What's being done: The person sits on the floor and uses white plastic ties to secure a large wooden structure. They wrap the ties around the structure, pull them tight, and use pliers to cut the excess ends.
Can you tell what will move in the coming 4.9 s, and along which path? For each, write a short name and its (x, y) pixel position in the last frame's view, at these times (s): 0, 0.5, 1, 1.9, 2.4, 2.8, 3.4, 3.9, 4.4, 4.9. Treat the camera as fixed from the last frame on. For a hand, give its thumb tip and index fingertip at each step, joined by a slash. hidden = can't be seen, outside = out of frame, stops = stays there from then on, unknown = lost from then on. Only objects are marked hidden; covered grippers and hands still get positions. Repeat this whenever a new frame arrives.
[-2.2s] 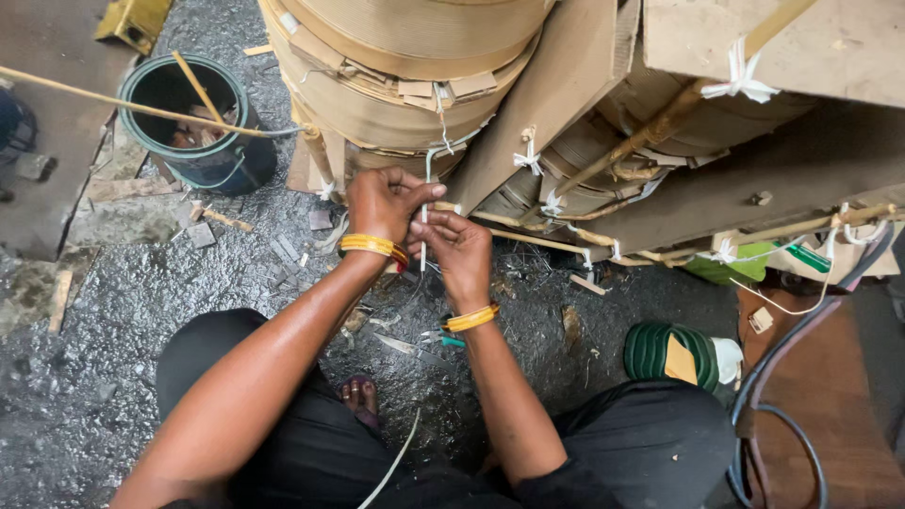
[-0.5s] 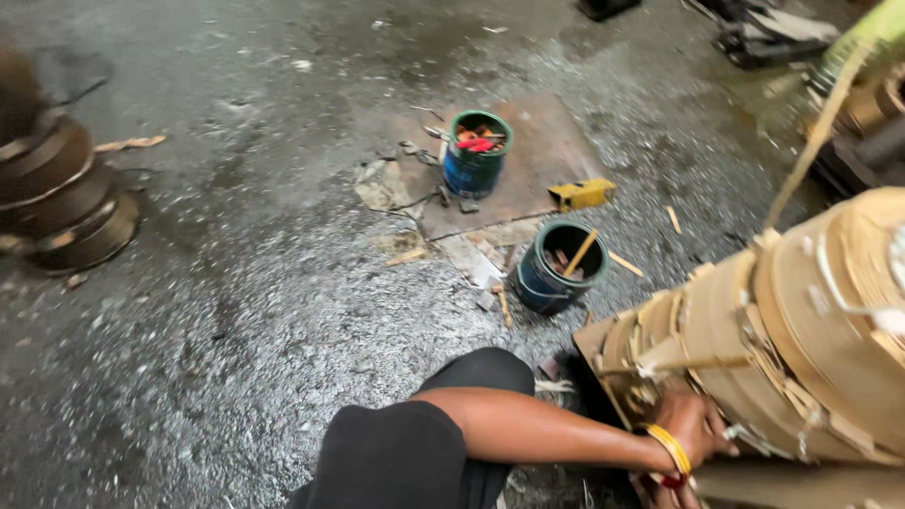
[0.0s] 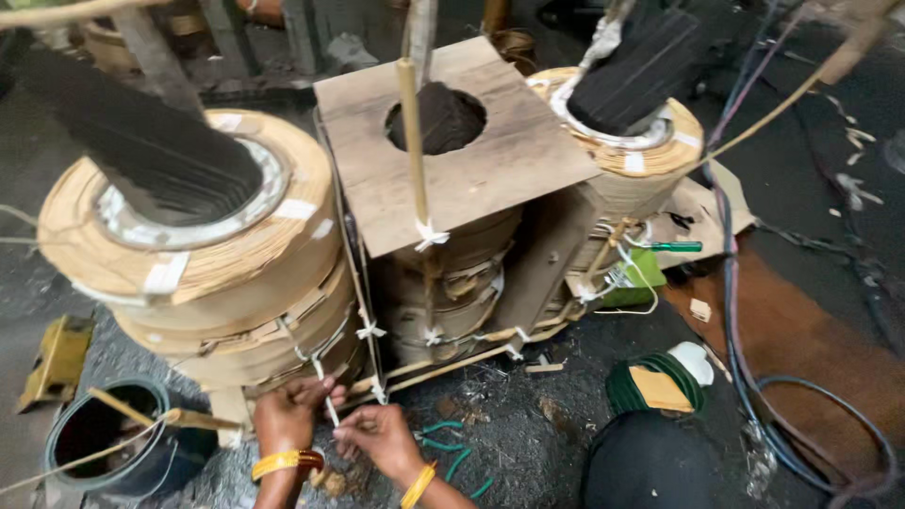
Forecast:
white tie wire: (322, 382) (323, 395) (324, 392) (315, 385) (301, 409) (314, 412) (305, 414) (307, 410) stops
left hand: (316, 391)/(318, 389) (323, 401)/(314, 400) (322, 410)/(299, 423) (314, 392)/(303, 398) (280, 424)/(279, 425) (255, 458)/(259, 450) (286, 442)/(283, 427) (287, 444)/(286, 431) (285, 449)/(283, 428) (283, 455)/(286, 427)
right hand: (336, 439)/(337, 441) (340, 448)/(340, 451) (335, 453)/(334, 449) (330, 433)/(325, 431) (316, 441)/(312, 439) (322, 434)/(318, 430) (302, 445)/(304, 433) (303, 431)/(302, 432) (307, 429)/(305, 424) (313, 436)/(305, 435)

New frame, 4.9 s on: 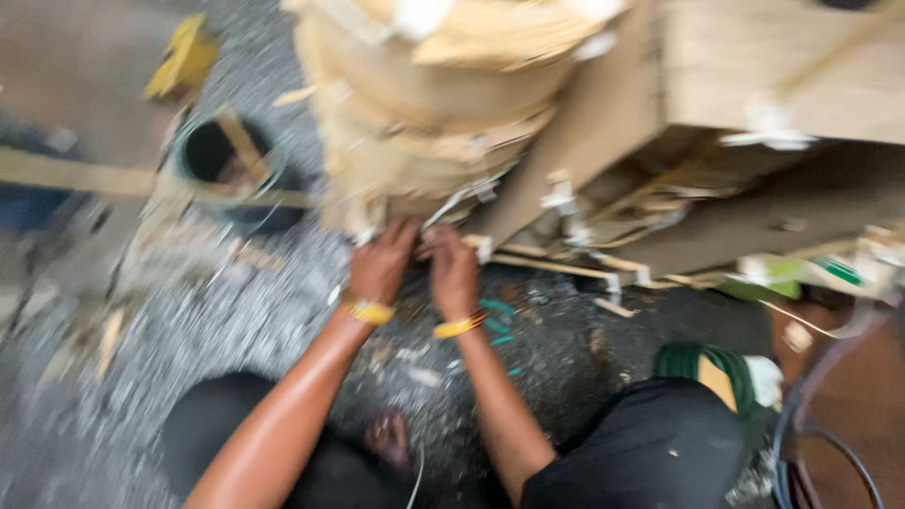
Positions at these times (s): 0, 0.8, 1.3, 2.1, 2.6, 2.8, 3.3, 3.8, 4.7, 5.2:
left hand: (402, 243)/(413, 218) (413, 230)/(432, 212) (407, 231)/(428, 213) (418, 225)/(439, 208) (414, 223)/(430, 206) (411, 234)/(431, 210) (403, 242)/(412, 217) (408, 228)/(419, 214) (400, 240)/(412, 209) (405, 239)/(419, 211)

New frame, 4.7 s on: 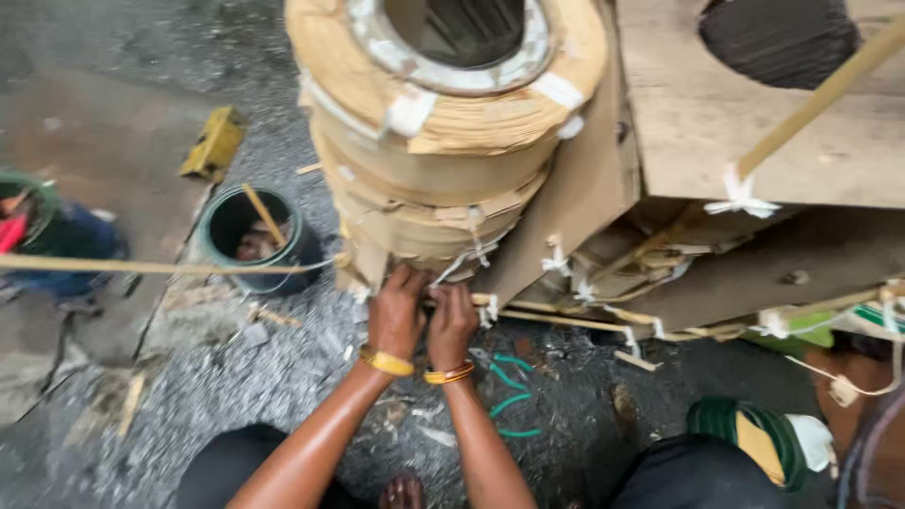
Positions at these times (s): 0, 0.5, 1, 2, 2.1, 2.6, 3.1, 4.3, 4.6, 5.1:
white tie wire: (447, 271) (448, 272) (447, 269) (444, 270) (446, 266) (450, 268) (450, 265) (442, 248) (485, 236) (442, 240)
left hand: (416, 294)/(426, 264) (420, 295)/(432, 267) (418, 291)/(430, 268) (418, 288)/(430, 266) (419, 285)/(430, 265) (424, 290)/(432, 270) (422, 286)/(430, 268) (419, 276)/(424, 257) (465, 295)/(460, 265) (408, 230)/(419, 173)
right hand: (443, 284)/(438, 285) (457, 287)/(452, 284) (433, 281)/(446, 282) (440, 288)/(451, 279) (436, 285)/(451, 274) (441, 286)/(440, 291) (458, 290)/(441, 290) (447, 285)/(449, 283) (469, 282)/(477, 261) (448, 281)/(446, 257)

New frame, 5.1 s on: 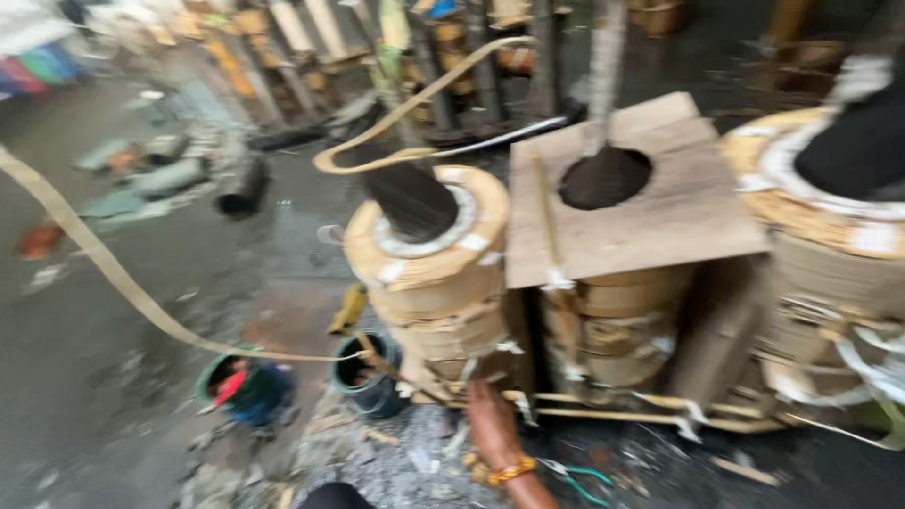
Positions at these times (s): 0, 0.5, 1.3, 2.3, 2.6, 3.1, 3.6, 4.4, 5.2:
white tie wire: (468, 369) (449, 389) (450, 377) (419, 398) (441, 386) (441, 393) (439, 389) (440, 388) (432, 391)
green-handled long-nose pliers: (570, 475) (570, 475) (570, 475) (540, 505) outside (464, 454) (461, 453) (465, 451) (449, 461)
left hand: (387, 333)/(395, 304) (475, 390)/(495, 355) (426, 417)/(441, 385) (409, 431)/(420, 406) (411, 418)/(421, 397) stops
right hand: (479, 404)/(474, 383) (460, 447)/(455, 410) (452, 425)/(452, 415) outside/(562, 498) outside (449, 476)/(446, 458) (447, 472)/(446, 458) (448, 470)/(446, 463) (446, 455)/(429, 486)

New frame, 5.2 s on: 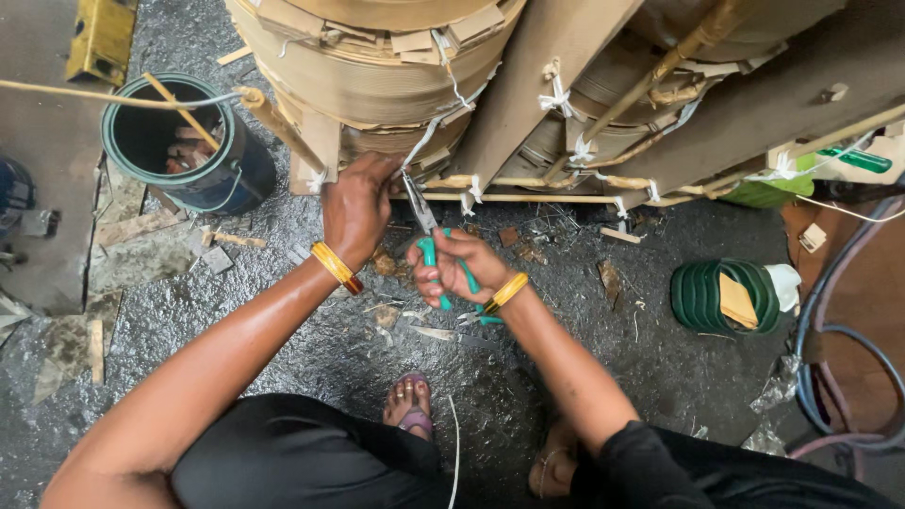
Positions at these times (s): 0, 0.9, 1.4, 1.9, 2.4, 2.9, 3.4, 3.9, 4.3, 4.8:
green-handled long-nose pliers: (431, 235) (436, 232) (409, 211) (405, 203) (403, 203) (401, 223) (428, 223) (448, 212) (463, 208) (416, 220)
left hand: (385, 178)/(401, 157) (398, 174)/(399, 159) (397, 177)/(399, 161) (397, 172)/(399, 157) (395, 173)/(399, 162) (398, 172)/(401, 165) (403, 166)/(398, 161) (393, 159)/(394, 152) (402, 175)/(397, 158) (396, 164)/(400, 155)
right hand: (437, 230)/(413, 262) (434, 239)/(443, 208) (394, 216)/(423, 188) (372, 209)/(419, 181) (369, 209)/(416, 185) (378, 240)/(375, 223) (424, 229)/(448, 196) (447, 232)/(446, 227) (458, 226)/(468, 201) (428, 190)/(414, 169)

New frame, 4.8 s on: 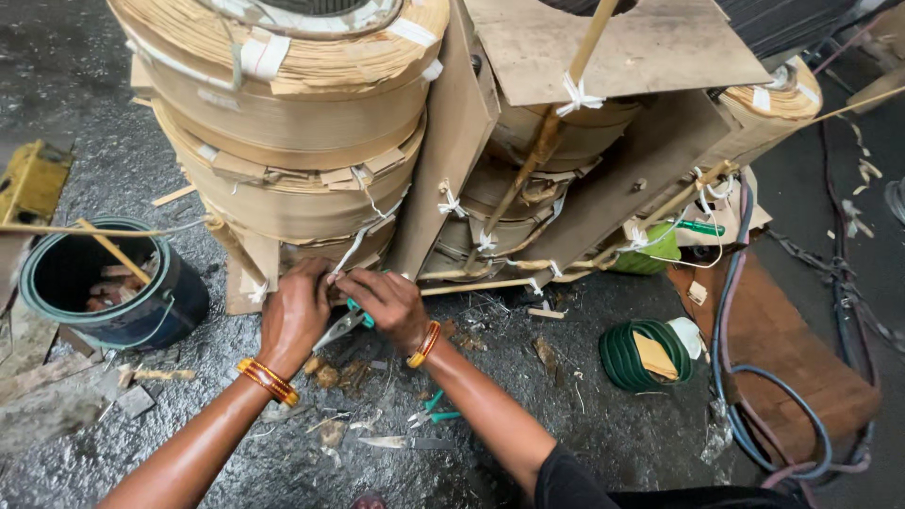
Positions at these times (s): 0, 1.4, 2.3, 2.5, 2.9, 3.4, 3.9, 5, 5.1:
green-handled long-nose pliers: (349, 321) (355, 312) (341, 328) (342, 323) (343, 302) (341, 293) (341, 294) (393, 403) (397, 399)
right hand: (358, 296)/(343, 280) (344, 318)/(352, 310) (324, 334)/(317, 351) (330, 333)/(319, 327) (323, 308)/(321, 308) (321, 303)/(324, 292) (318, 298)/(320, 287) (396, 414)/(396, 401) (402, 411)/(405, 402)

